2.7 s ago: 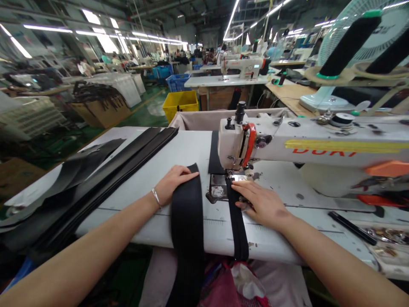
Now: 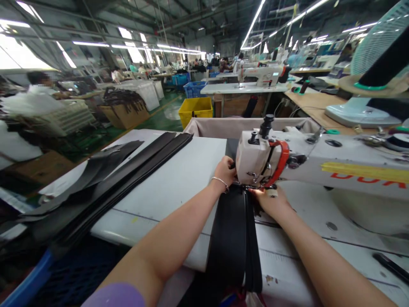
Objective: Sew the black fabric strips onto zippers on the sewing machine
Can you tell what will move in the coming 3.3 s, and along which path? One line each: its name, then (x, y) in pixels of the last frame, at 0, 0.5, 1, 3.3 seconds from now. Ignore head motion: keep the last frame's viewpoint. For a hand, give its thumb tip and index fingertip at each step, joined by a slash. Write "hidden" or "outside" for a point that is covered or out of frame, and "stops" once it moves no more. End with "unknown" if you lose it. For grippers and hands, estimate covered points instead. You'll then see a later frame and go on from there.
black zipper with metal slider: (253, 247) (253, 247) (246, 258) (264, 260)
black fabric strip: (228, 243) (228, 243) (228, 243) (239, 262)
black fabric panel with zipper: hidden (135, 148) (75, 176) (120, 176)

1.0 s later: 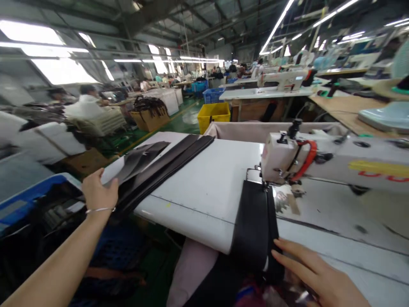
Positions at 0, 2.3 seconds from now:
black zipper with metal slider: (273, 235) (291, 230)
black fabric strip: (252, 229) (264, 241)
black fabric panel with zipper: (135, 162) (168, 164)
left hand: (125, 181)/(117, 171) (246, 268)/(278, 242)
right hand: (309, 282)/(274, 253) (297, 301)/(278, 296)

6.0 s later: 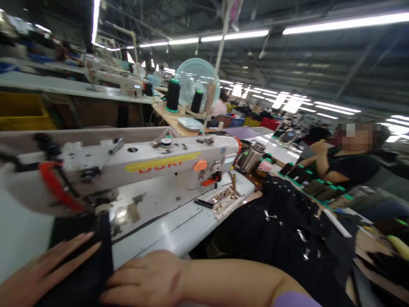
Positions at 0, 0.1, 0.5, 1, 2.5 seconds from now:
black zipper with metal slider: (107, 256) (109, 267) (105, 264) (102, 251) (94, 226)
black fabric strip: (73, 269) (65, 298) outside (44, 291) (48, 219)
metal thread snips: hidden outside outside outside (119, 243)
right hand: outside/(106, 302) outside/(101, 301) outside (115, 304)/outside (111, 239)/(104, 236)

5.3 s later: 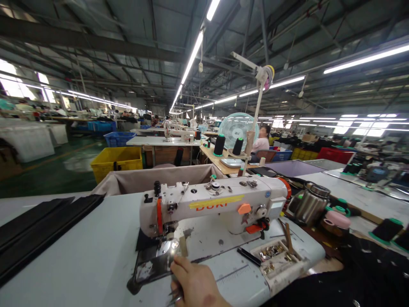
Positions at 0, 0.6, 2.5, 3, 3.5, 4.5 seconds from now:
black fabric strip: (35, 223) (35, 223) hidden hidden outside outside
metal thread snips: (175, 298) hidden outside hidden hidden (173, 275)
right hand: (174, 295)/(168, 266) (180, 286)/(172, 270) outside outside/(373, 297) (193, 291)/(201, 298) (170, 276)/(162, 263)

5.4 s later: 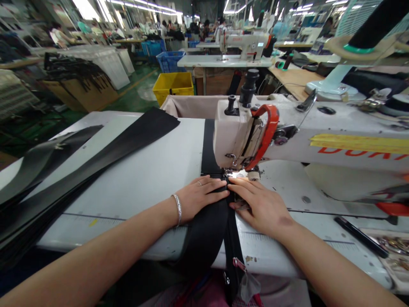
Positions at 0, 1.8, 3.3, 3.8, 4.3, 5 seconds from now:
black zipper with metal slider: hidden (209, 143) (137, 185) stops
black fabric strip: (208, 148) (195, 142) (127, 183) stops
black fabric strip: (206, 235) (201, 229) (208, 267) (211, 257) (212, 246) (213, 234)
black zipper with metal slider: (233, 247) (232, 230) (236, 266) (234, 254) (235, 242) (234, 233)
metal thread snips: (239, 205) (246, 178) outside hidden hidden hidden
left hand: (209, 206)/(228, 194) (190, 154)/(190, 152) unknown
right hand: (236, 203)/(229, 187) (239, 182)/(241, 177) outside unknown

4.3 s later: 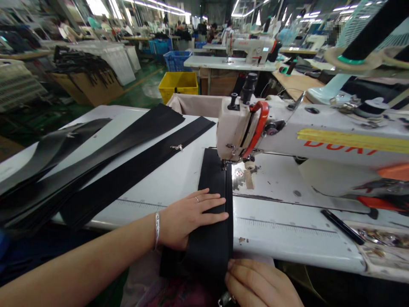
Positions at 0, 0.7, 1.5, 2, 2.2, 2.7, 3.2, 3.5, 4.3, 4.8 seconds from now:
black fabric strip: (210, 230) (211, 220) (209, 209) (209, 200) (209, 209) (208, 206) (211, 204) (209, 202) (212, 179) (212, 168)
black zipper with metal slider: (230, 223) (230, 215) (229, 208) (231, 206) (230, 215) (229, 216) (230, 209) (228, 201) (229, 186) (229, 178)
metal thread snips: hidden hidden (242, 284) (243, 255) (235, 226) (237, 241) (238, 258) (239, 271) (237, 256) (236, 232)
left hand: (195, 244)/(228, 217) (201, 228)/(229, 205) (209, 207)/(229, 188) (201, 264)/(202, 247) (216, 261)/(219, 249) (220, 271)/(219, 259) (207, 235)/(209, 232) (205, 208)/(227, 194) (202, 218)/(227, 196) (217, 214)/(227, 198)

